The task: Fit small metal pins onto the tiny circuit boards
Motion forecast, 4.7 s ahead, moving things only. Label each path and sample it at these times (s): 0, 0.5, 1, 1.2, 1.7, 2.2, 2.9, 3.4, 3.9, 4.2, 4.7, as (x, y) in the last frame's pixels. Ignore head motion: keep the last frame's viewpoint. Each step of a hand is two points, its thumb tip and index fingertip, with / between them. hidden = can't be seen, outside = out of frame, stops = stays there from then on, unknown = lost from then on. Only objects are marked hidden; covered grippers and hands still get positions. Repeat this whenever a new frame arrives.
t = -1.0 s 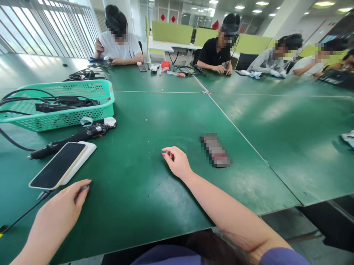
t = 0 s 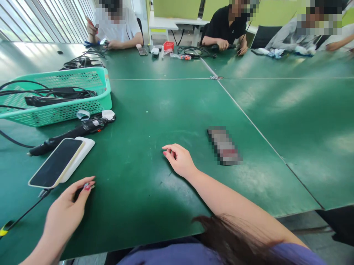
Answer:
tiny grey circuit board: (113, 172) (149, 153) (151, 152) (150, 152) (152, 151) (159, 156) stops
right hand: (165, 152)/(162, 150) (167, 154)/(161, 155) (157, 166)/(154, 161) (160, 162)/(156, 163) (159, 163)/(158, 165) (164, 156)/(163, 156) (165, 155)/(163, 158) (165, 154)/(165, 159) (164, 155)/(162, 158) stops

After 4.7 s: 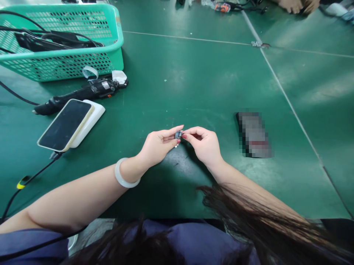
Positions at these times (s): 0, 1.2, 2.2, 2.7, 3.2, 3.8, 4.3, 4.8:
tiny grey circuit board: (179, 135) (168, 126) (176, 137) (169, 127) (176, 133) (176, 135) (173, 130) (171, 129)
left hand: (182, 140)/(183, 126) (170, 126)/(170, 120) (183, 143)/(178, 134) (174, 128)/(168, 122) (181, 139)/(174, 131) (182, 140)/(174, 132) (179, 134)/(171, 127) (176, 131)/(169, 125)
right hand: (182, 135)/(181, 135) (177, 143)/(175, 143) (180, 136)/(179, 138) (181, 142)/(180, 140) (188, 133)/(183, 136) (184, 135)/(178, 134) (183, 137)/(181, 134) (182, 146)/(180, 151)

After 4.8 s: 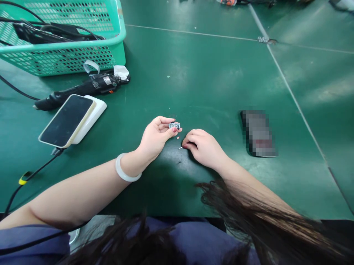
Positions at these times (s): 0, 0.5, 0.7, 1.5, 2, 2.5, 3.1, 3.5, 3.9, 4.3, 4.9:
tiny grey circuit board: (174, 126) (175, 127) (176, 128) (180, 135) (179, 134) (177, 130) (175, 128) (178, 131) stops
tiny copper metal pin: (178, 138) (179, 136) (180, 136) (184, 131) (184, 131) (189, 136) (181, 134) stops
left hand: (179, 128)/(172, 122) (180, 129)/(173, 123) (182, 131)/(174, 124) (188, 143)/(176, 133) (186, 141)/(175, 133) (183, 136)/(173, 128) (181, 133)/(172, 127) (184, 138)/(174, 130) stops
right hand: (184, 144)/(182, 148) (179, 136)/(179, 137) (182, 136)/(181, 140) (187, 130)/(185, 133) (189, 130)/(183, 133) (191, 136)/(189, 138) (182, 134)/(180, 136) (187, 133)/(183, 134) (189, 136)/(183, 135) stops

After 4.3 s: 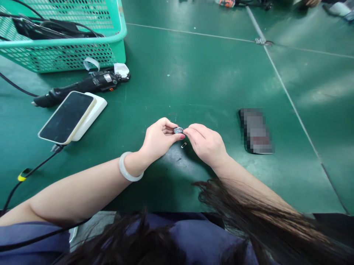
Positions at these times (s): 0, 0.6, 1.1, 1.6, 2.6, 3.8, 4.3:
small slotted silver metal clip: (184, 145) (184, 145) (184, 145) (184, 145) (187, 140) (187, 131) (189, 136)
left hand: (186, 136)/(176, 129) (185, 136)/(175, 129) (187, 138)/(179, 129) (180, 131)/(178, 125) stops
right hand: (189, 134)/(183, 132) (188, 134)/(183, 132) (187, 132)/(185, 133) (186, 138)/(185, 138) (190, 138)/(193, 143) (190, 131)/(185, 130) (194, 134)/(187, 138)

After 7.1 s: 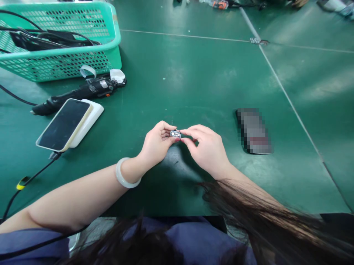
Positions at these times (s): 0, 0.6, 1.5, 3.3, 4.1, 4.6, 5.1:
tiny grey circuit board: (175, 134) (177, 133) (156, 140) (85, 157) (173, 126) (170, 123) (174, 127)
small slotted silver metal clip: (176, 134) (178, 133) hidden (192, 138) stops
left hand: (179, 138)/(175, 131) (181, 140)/(176, 130) (161, 141)/(160, 137) (89, 157)/(92, 153) (176, 123)/(177, 123) (172, 119)/(170, 120) (176, 121)/(179, 120)
right hand: (183, 137)/(178, 134) (183, 135)/(180, 133) (181, 137)/(181, 130) (186, 132)/(183, 125) (180, 140)/(177, 126) (183, 134)/(177, 133) (184, 136)/(183, 135)

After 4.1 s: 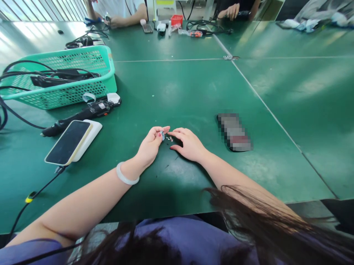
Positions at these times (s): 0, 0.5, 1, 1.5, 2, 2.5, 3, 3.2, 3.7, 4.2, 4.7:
tiny grey circuit board: (161, 135) (158, 132) (162, 135) (169, 138) (170, 139) (169, 138) (169, 138) (166, 136) (162, 134) (165, 136) (167, 138)
left hand: (163, 132)/(165, 132) (159, 129)/(158, 130) (163, 130)/(166, 129) (172, 142)/(173, 132) (174, 144)/(175, 134) (172, 142)/(173, 132) (173, 142)/(173, 135) (171, 138)/(171, 134) (167, 135)/(165, 133) (167, 136)/(168, 132) (169, 137)/(170, 134)
right hand: (170, 147)/(167, 135) (172, 141)/(168, 141) (172, 142)/(172, 142) (172, 140)/(174, 137) (172, 139)/(173, 142) (172, 139)/(172, 140) (173, 139)/(174, 138) (175, 136)/(176, 136) (176, 142)/(174, 144) (177, 137)/(175, 139) (174, 140)/(171, 142)

